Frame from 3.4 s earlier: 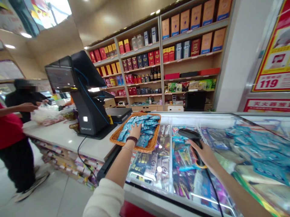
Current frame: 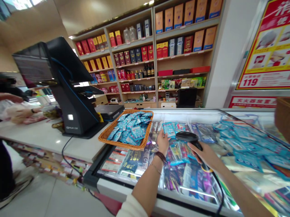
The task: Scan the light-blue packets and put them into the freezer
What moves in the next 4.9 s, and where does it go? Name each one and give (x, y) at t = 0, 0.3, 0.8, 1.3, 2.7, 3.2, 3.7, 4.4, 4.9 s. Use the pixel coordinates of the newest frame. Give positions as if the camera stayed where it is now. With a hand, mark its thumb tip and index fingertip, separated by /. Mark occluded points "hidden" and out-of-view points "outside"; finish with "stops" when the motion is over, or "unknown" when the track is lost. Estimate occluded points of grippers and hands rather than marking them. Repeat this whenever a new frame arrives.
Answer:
black handheld barcode scanner: (193, 142) (193, 142) (235, 145) outside (185, 137) (190, 135) (182, 140) (181, 141) (245, 143)
light-blue packet: (169, 130) (169, 130) (190, 134) hidden hidden hidden hidden hidden hidden
light-blue packet: hidden hidden hidden hidden (136, 124) (162, 130) (161, 132) (163, 131) (181, 133)
left hand: (168, 133)/(166, 128) (169, 132)/(166, 128) (190, 137)/(189, 135) unknown
right hand: (187, 143)/(194, 153) (188, 142)/(194, 153) (224, 143)/(230, 155) (281, 154)/(286, 169) (177, 138)/(183, 147) (183, 137)/(185, 143) (177, 143)/(182, 152) (177, 144)/(183, 153) (233, 141)/(239, 153)

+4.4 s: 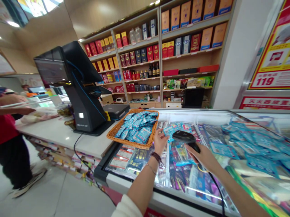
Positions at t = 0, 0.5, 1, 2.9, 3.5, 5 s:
black handheld barcode scanner: (189, 141) (260, 146) outside (194, 137) (189, 140) outside
light-blue packet: (169, 131) (189, 133) (242, 136) hidden hidden hidden
light-blue packet: hidden hidden hidden (166, 128) (167, 131) (249, 149)
left hand: (171, 136)/(164, 130) (193, 136)/(184, 129) (256, 145)/(244, 132) (169, 133)/(167, 135) (169, 136)/(168, 135) (248, 156)/(242, 141)
right hand: (185, 144)/(190, 153) (246, 143)/(253, 156) outside (188, 138)/(188, 143) (183, 143)/(189, 153) outside

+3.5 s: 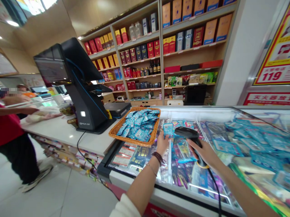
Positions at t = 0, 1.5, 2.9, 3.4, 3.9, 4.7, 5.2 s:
black handheld barcode scanner: (192, 137) outside (198, 133) (200, 133) (204, 134) (197, 138) (224, 138)
light-blue packet: (168, 129) (254, 145) hidden hidden hidden hidden hidden
light-blue packet: hidden hidden hidden (142, 117) (175, 124) (171, 125) (203, 132)
left hand: (170, 134)/(170, 133) (252, 153)/(246, 138) (145, 124)/(145, 123) (142, 119)/(141, 118) (174, 126)/(171, 128) (171, 128)/(169, 129) unknown
right hand: (185, 140)/(192, 150) outside (191, 134)/(195, 142) (193, 134)/(195, 141) (196, 134)/(197, 141) (191, 139)/(197, 150) (214, 137)/(220, 147)

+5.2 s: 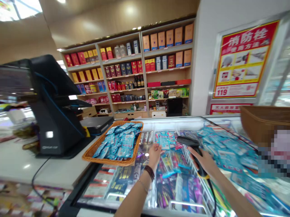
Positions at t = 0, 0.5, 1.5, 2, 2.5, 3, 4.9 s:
black handheld barcode scanner: (193, 147) (274, 160) (179, 141) (175, 147) (176, 147) (173, 149) (243, 147)
light-blue packet: (180, 143) (214, 147) hidden hidden hidden hidden hidden
light-blue packet: hidden hidden hidden (130, 138) (153, 145) (151, 143) hidden
right hand: (186, 147)/(192, 156) (258, 155)/(264, 169) (171, 142)/(176, 150) (168, 148)/(173, 156) (169, 148)/(172, 154) (166, 152)/(173, 162) (231, 144)/(233, 151)

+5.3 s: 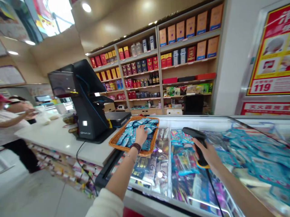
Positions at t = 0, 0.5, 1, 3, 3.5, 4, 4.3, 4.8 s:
black handheld barcode scanner: (199, 139) (192, 145) (191, 146) outside (255, 158) (193, 143) (197, 145) (196, 145)
light-blue packet: hidden (147, 131) (169, 140) (259, 141) hidden hidden hidden hidden
light-blue packet: hidden hidden hidden hidden hidden hidden (144, 138) (168, 136)
left hand: (146, 130)/(147, 126) (146, 134)/(144, 128) (173, 142)/(169, 143) (263, 146)/(251, 134) (181, 133)/(183, 128) (145, 149)/(145, 138) (146, 143)/(143, 137) (170, 137)/(167, 135)
right hand: (192, 139)/(194, 145) (186, 145)/(189, 152) (184, 146)/(186, 153) outside unknown

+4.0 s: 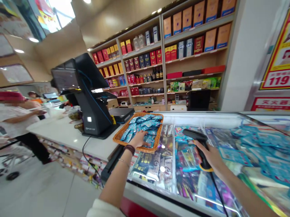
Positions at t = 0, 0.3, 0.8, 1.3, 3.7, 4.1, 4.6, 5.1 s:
light-blue packet: hidden (148, 134) (173, 133) (171, 133) hidden hidden hidden hidden
light-blue packet: hidden hidden hidden hidden hidden (149, 123) (152, 122) (172, 132)
left hand: (149, 145)/(149, 134) (150, 139)/(147, 133) (175, 134)/(172, 131) (173, 134)/(171, 133) (159, 131)/(161, 126) (147, 125)/(145, 122) (151, 125)/(150, 123) (173, 133)/(173, 135)
right hand: (193, 140)/(196, 147) (197, 142)/(197, 146) (197, 143)/(197, 149) (194, 146)/(199, 156) unknown

